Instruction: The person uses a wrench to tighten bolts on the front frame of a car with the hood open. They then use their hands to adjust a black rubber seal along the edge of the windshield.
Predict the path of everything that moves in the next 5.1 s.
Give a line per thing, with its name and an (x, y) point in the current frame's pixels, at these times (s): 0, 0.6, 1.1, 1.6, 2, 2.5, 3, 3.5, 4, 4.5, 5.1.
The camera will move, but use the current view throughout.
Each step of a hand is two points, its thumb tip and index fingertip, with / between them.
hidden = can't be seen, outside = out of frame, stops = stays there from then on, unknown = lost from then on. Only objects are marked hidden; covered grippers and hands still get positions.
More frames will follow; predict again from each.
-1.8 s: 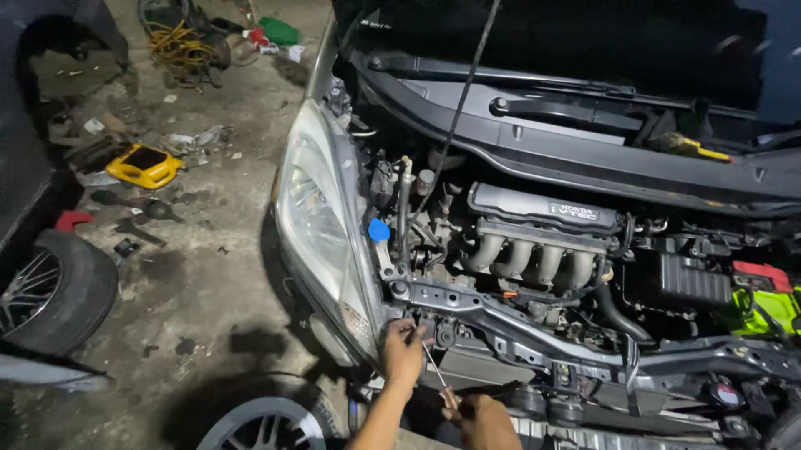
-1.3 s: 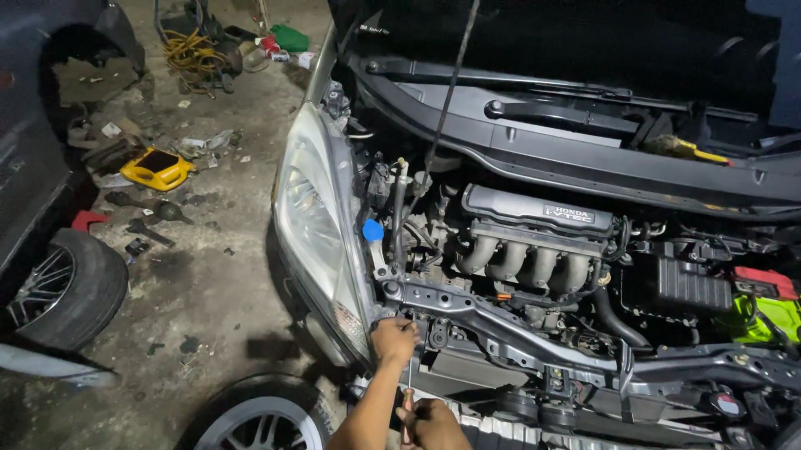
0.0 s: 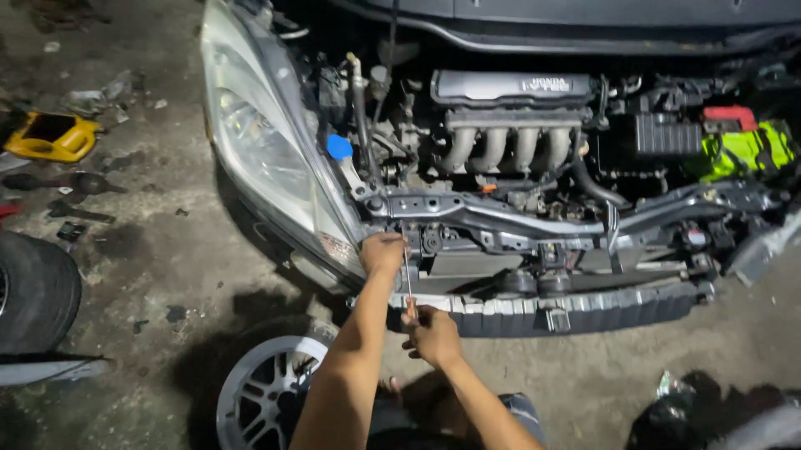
left hand: (404, 242)/(402, 237) (408, 239)/(399, 238) (401, 248)/(393, 243) (401, 250)/(393, 245) (404, 251)/(398, 250) (404, 249)/(401, 250) (402, 254)/(397, 250) (404, 256)/(401, 250) (406, 256)/(405, 252) (400, 254)/(398, 251) (415, 258)/(414, 254)
right hand: (405, 315)/(406, 319) (401, 314)/(408, 318) (385, 316)/(398, 317) (386, 319)/(406, 319) (395, 319)/(410, 321) (401, 316)/(402, 321) (400, 307)/(400, 327) (404, 313)/(400, 326) (400, 317)/(405, 321) (399, 306)/(398, 321) (407, 316)/(410, 327)

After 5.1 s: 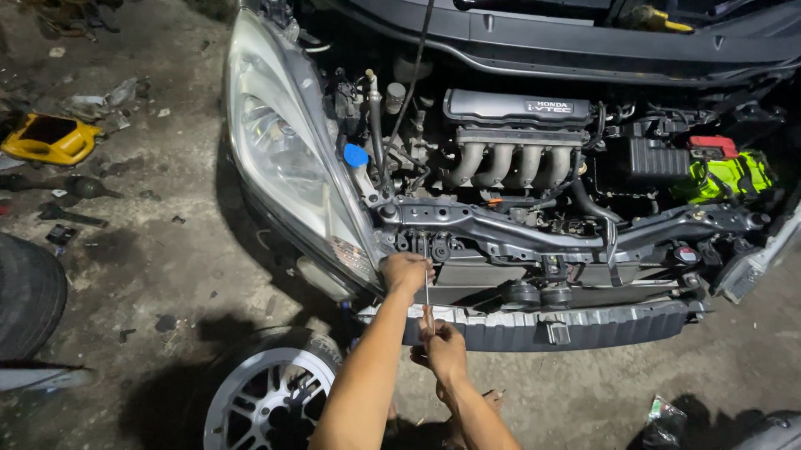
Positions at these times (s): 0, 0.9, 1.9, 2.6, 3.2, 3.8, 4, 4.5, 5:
screwdriver with amber handle: (427, 302) (431, 301) (428, 302) (430, 300) (431, 299) (434, 299) (432, 300) (459, 299) (459, 300)
left hand: (428, 264)/(427, 260) (430, 261)/(428, 257) (432, 259)/(435, 261) (431, 256)/(432, 254) (431, 255)/(428, 251) (432, 255)/(429, 251) (433, 253)/(428, 250) (452, 253)/(457, 250) (452, 254)/(455, 250)
right hand: (421, 318)/(424, 330) (434, 308)/(423, 322) (428, 305)/(422, 316) (429, 304)/(432, 324) (422, 314)/(432, 312) (432, 311)/(440, 319) (439, 313)/(427, 314) (467, 307)/(455, 313) (469, 308)/(455, 307)

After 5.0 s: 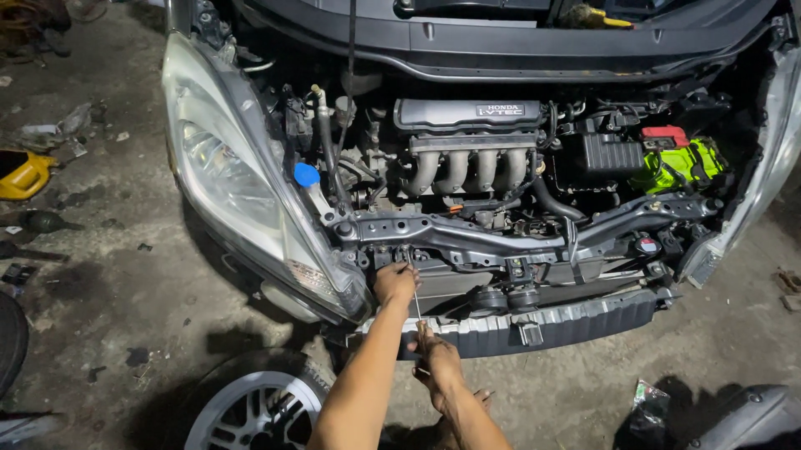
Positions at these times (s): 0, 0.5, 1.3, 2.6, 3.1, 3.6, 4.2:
right hand: (426, 326)/(413, 326) (425, 326)/(416, 324) (430, 328)/(409, 336) (413, 320)/(417, 339) (411, 329)/(427, 338) (414, 331)/(414, 325) (417, 321)/(413, 341)

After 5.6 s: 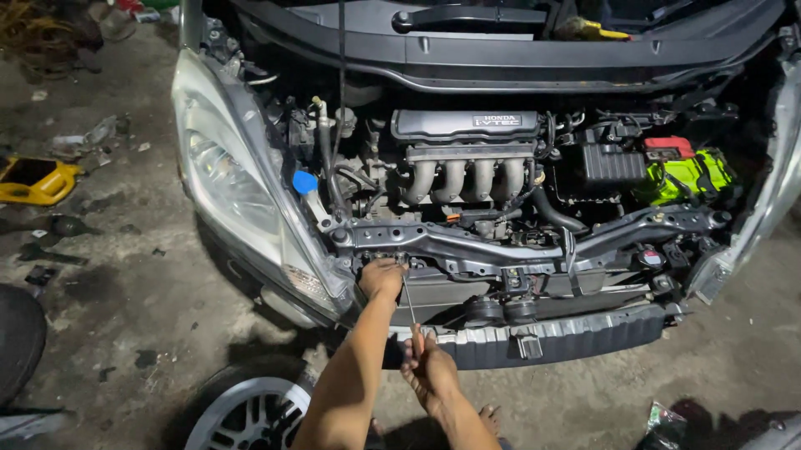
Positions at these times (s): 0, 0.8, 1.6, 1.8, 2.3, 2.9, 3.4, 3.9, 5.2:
screwdriver with amber handle: (414, 321) (598, 268) (571, 257) (570, 256) (560, 256) (561, 248) stops
left hand: (409, 267)/(397, 262) (532, 275)/(531, 268) (521, 271)/(523, 263) (522, 269)/(524, 262) (517, 266)/(512, 263) (530, 282)/(531, 266) (525, 293)/(530, 263) (534, 279)/(533, 269) (529, 285)/(527, 268)
right hand: (430, 331)/(412, 334) (639, 270)/(645, 252) (619, 263)/(613, 243) (619, 261)/(615, 244) (606, 241)/(598, 215) (597, 224)/(598, 198) (599, 226)/(596, 196) (608, 225)/(595, 197) (607, 236)/(607, 208)

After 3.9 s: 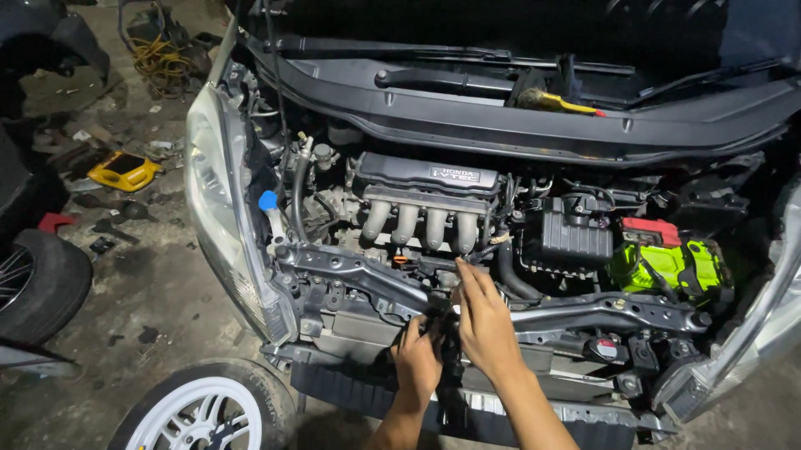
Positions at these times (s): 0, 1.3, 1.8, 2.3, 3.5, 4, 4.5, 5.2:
right hand: (466, 293)/(459, 262) (462, 304)/(465, 276) (465, 310)/(463, 269) (463, 313)/(453, 274) (468, 307)/(468, 272) (469, 303)/(470, 271) (478, 297)/(478, 260) (474, 295)/(475, 262)

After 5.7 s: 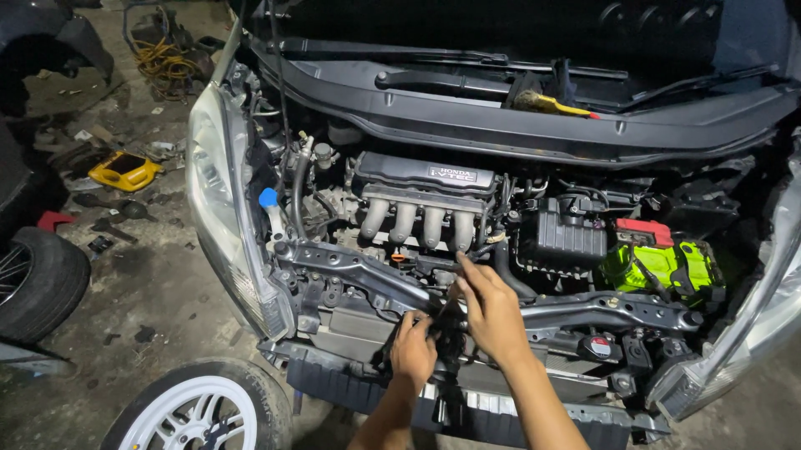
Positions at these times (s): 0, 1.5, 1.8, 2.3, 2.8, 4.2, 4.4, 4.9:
screwdriver with amber handle: (448, 301) (442, 297) (446, 296) (441, 295) (435, 301) (445, 303) (457, 300) (590, 284)
left hand: (426, 341)/(434, 324) (421, 341)/(428, 328) (425, 340)/(428, 325) (425, 338)/(428, 324) (427, 334)/(430, 319) (422, 338)/(432, 330) (425, 341)/(438, 323) (491, 332)/(490, 320)
right hand: (461, 282)/(458, 252) (452, 277)/(446, 248) (455, 278)/(453, 243) (444, 275)/(444, 250) (427, 250)/(458, 279) (449, 268)/(476, 277) (464, 276)/(488, 276) (619, 267)/(624, 276)

